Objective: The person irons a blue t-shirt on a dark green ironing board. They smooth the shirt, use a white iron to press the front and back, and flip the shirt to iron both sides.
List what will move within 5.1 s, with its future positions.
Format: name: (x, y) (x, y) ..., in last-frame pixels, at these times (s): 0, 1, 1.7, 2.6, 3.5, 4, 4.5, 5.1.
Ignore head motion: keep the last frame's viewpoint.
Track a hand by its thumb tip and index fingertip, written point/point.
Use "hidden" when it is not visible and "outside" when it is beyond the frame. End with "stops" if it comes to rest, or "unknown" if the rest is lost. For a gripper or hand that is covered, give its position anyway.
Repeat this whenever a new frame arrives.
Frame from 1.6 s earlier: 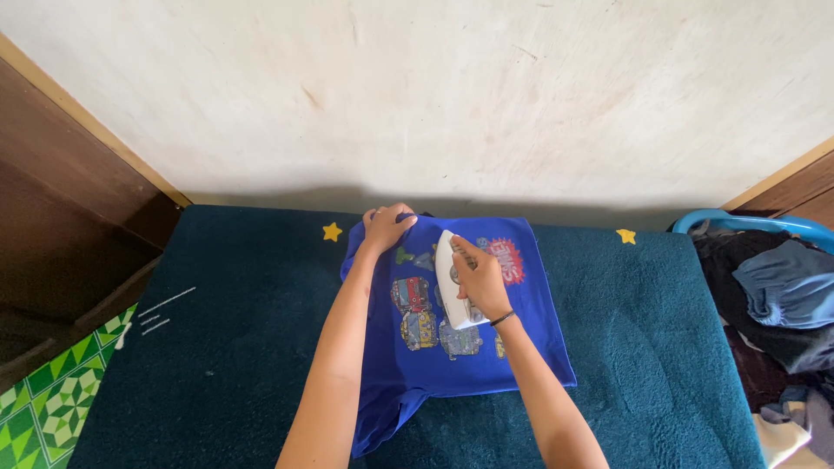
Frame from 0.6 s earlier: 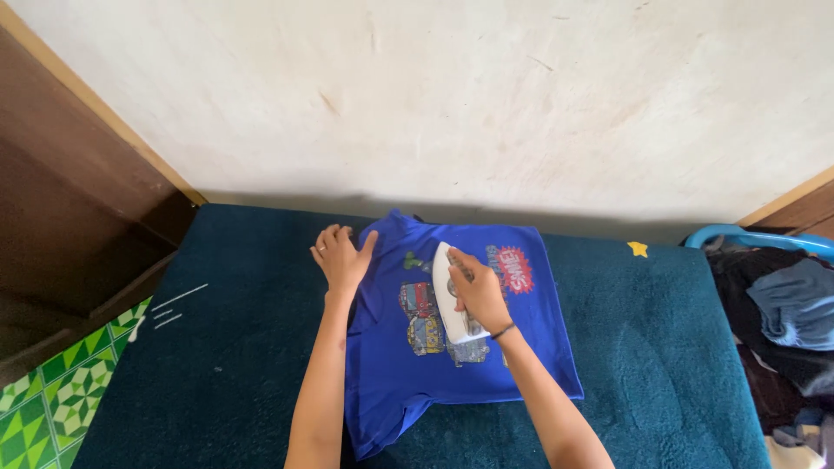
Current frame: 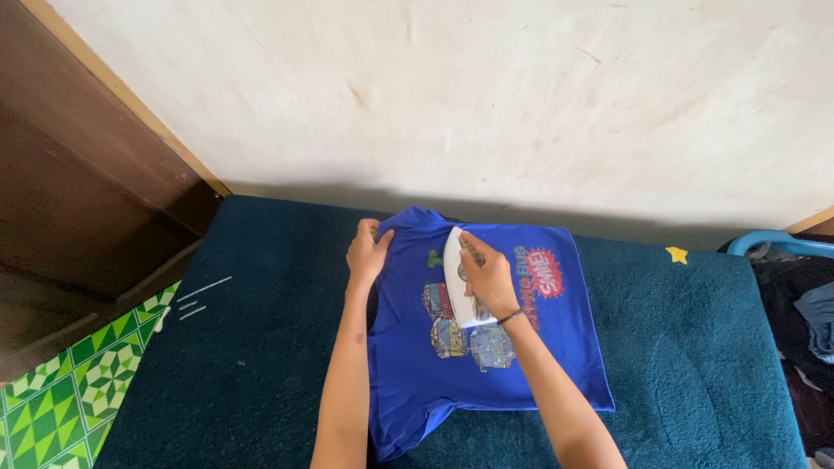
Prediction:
white clothes iron: (465, 280) (448, 278) (441, 309) (459, 274) (433, 256) (427, 266) (432, 274) (415, 268)
left hand: (391, 231)/(379, 226) (394, 216)/(399, 196) (370, 266)/(377, 255) (378, 230)/(373, 230) (376, 225)/(375, 226) (373, 229)/(374, 233) (372, 226)/(372, 227) (366, 223)/(365, 229)
right hand: (465, 256)/(461, 238) (447, 252)/(442, 234) (440, 288)/(432, 268) (452, 259)/(444, 239) (422, 246)/(421, 226) (411, 257)/(413, 236) (419, 266)/(418, 245) (402, 256)/(408, 236)

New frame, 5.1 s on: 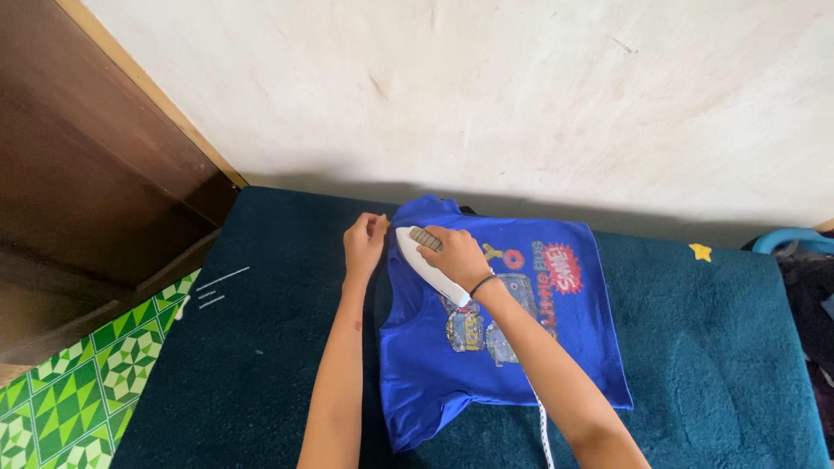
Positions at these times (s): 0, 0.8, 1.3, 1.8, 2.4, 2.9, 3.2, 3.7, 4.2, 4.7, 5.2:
white clothes iron: (431, 263) (525, 354) (560, 384) (554, 388) (533, 385) (490, 391) (472, 406) (432, 418) (427, 434) (468, 416) (449, 423)
left hand: (382, 217)/(381, 222) (438, 388)/(449, 381) (447, 423)/(453, 425) (449, 443)/(476, 437) outside/(478, 457) (407, 460)/(404, 444) (400, 464)/(396, 458) (370, 329)/(365, 343) (403, 319)/(393, 318) (407, 267)/(394, 270) (407, 255)/(399, 256)
right hand: (419, 251)/(425, 231) (519, 343)/(514, 317) (560, 378)/(547, 348) (550, 383)/(533, 353) (528, 380)/(513, 353) (490, 386)/(472, 363) (468, 405)/(450, 381) (427, 423)/(411, 393) (420, 451)/(399, 423) (465, 425)/(445, 396) (439, 431)/(421, 403)

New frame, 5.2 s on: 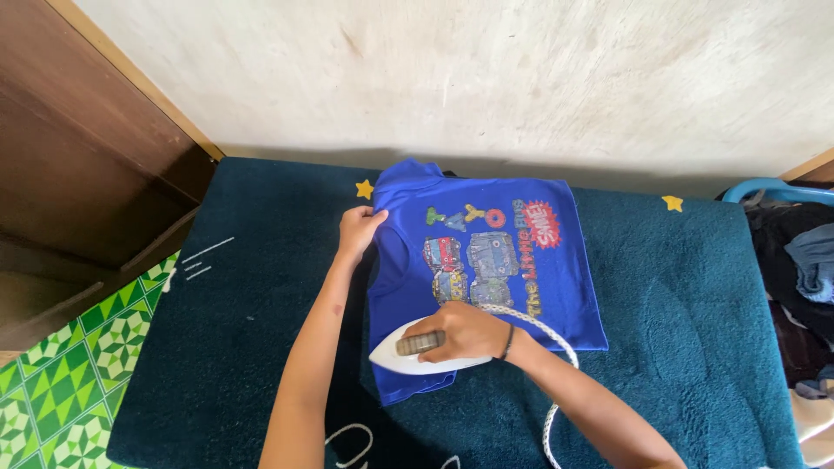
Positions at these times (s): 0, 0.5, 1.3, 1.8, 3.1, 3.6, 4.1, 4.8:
blue printed t-shirt: (477, 266) (478, 268) (479, 267) (476, 266) (481, 259) (482, 226) (503, 235) (491, 314)
white clothes iron: (427, 347) (536, 311) (659, 288) (717, 260) (726, 262) stops
left hand: (387, 211)/(380, 213) (385, 211)/(380, 212) (388, 213)/(383, 227) (396, 244)/(393, 251) (397, 294)/(405, 256) (403, 213)/(400, 205) (385, 246)/(387, 214) (387, 263)/(378, 267)
right hand: (421, 362)/(404, 339) (535, 314)/(527, 287) (658, 279)/(676, 258) (710, 292)/(748, 283) (587, 307)/(581, 291) (589, 251)/(589, 210) (651, 304)/(655, 244) (606, 284)/(591, 280)

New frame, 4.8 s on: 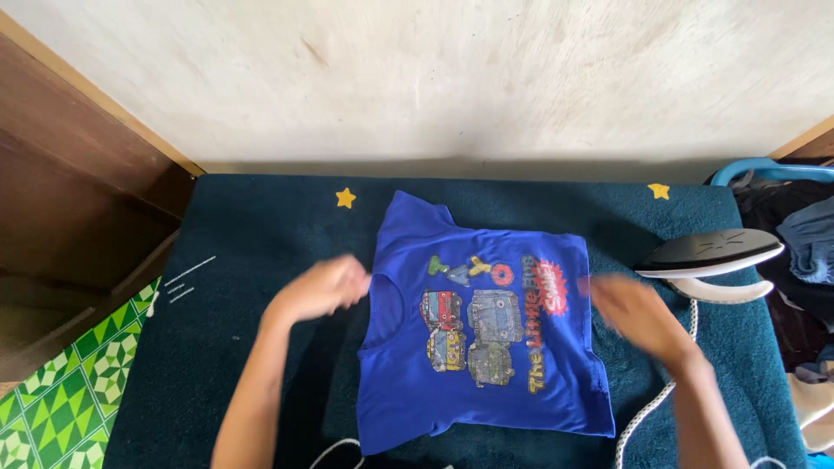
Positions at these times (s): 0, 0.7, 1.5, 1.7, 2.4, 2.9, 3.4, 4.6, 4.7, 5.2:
white clothes iron: (713, 262) (713, 262) (713, 262) (713, 262) (713, 262) (711, 265) (654, 222) (434, 242) (432, 235) (456, 277)
left hand: (369, 284)/(361, 288) (405, 203)/(388, 198) (394, 195)/(391, 180) (393, 194)/(390, 181) (415, 203)/(420, 201) (434, 218)/(436, 210) (438, 213)/(439, 208) (396, 194)/(388, 182) (395, 203)/(383, 199) (396, 230)/(370, 232)
right hand: (595, 293)/(580, 288) (505, 214)/(501, 209) (424, 217)/(429, 212) (430, 215)/(438, 213) (553, 221)/(552, 218) (710, 295)/(731, 279) (679, 217)/(676, 227) (422, 219)/(419, 194) (420, 211)/(417, 188) (447, 260)/(439, 231)

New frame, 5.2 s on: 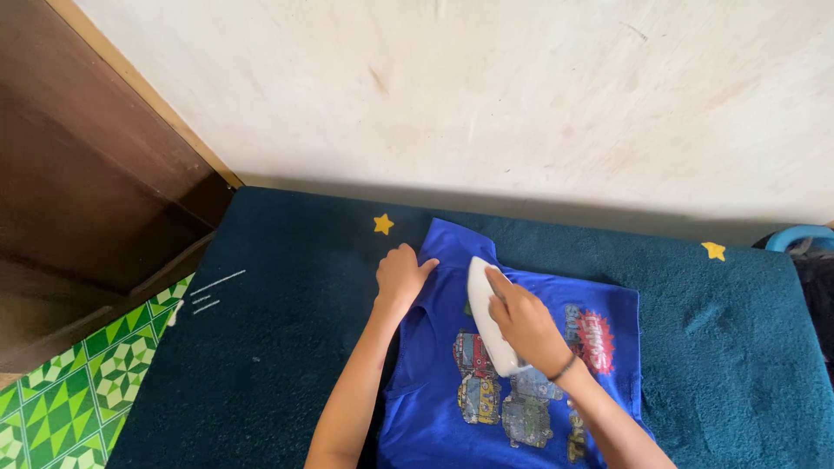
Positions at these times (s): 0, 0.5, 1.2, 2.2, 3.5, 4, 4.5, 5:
white clothes iron: (496, 319) (500, 314) (485, 312) (473, 316) (465, 287) (451, 259) (458, 284) (449, 258)
left hand: (434, 262)/(407, 260) (422, 263)/(415, 255) (422, 281)/(407, 291) (424, 244)/(409, 254) (418, 263)/(418, 260) (416, 266)/(411, 250) (412, 268)/(401, 245) (414, 265)/(422, 255)
right hand: (490, 301)/(483, 270) (490, 300)/(477, 281) (471, 301)/(459, 285) (458, 297)/(452, 277) (448, 267)/(442, 249) (438, 231)/(435, 216) (444, 263)/(435, 249) (440, 229)/(439, 211)

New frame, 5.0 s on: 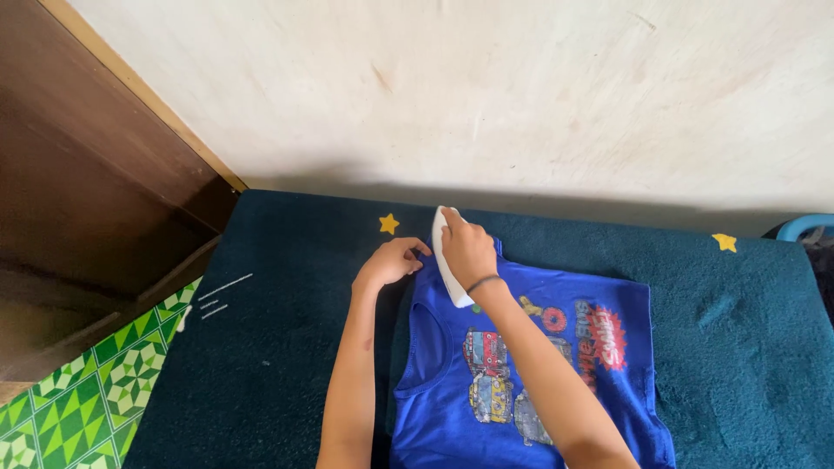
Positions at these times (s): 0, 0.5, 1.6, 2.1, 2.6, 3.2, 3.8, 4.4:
white clothes iron: (455, 258) (476, 264) (614, 321) (564, 302) (549, 299) (619, 312) (719, 335) (815, 310)
left hand: (420, 266)/(428, 256) (421, 268)/(428, 256) (492, 263)/(504, 257) (485, 250)/(491, 235) (486, 256)/(483, 231) (480, 253)/(479, 229) (478, 253)/(475, 230) (474, 250)/(471, 232)
right hand: (445, 229)/(443, 211) (469, 236)/(469, 216) (599, 308)/(584, 284) (551, 299)/(546, 281) (548, 293)/(534, 268) (621, 305)/(611, 279) (716, 328)/(715, 318) (807, 340)/outside

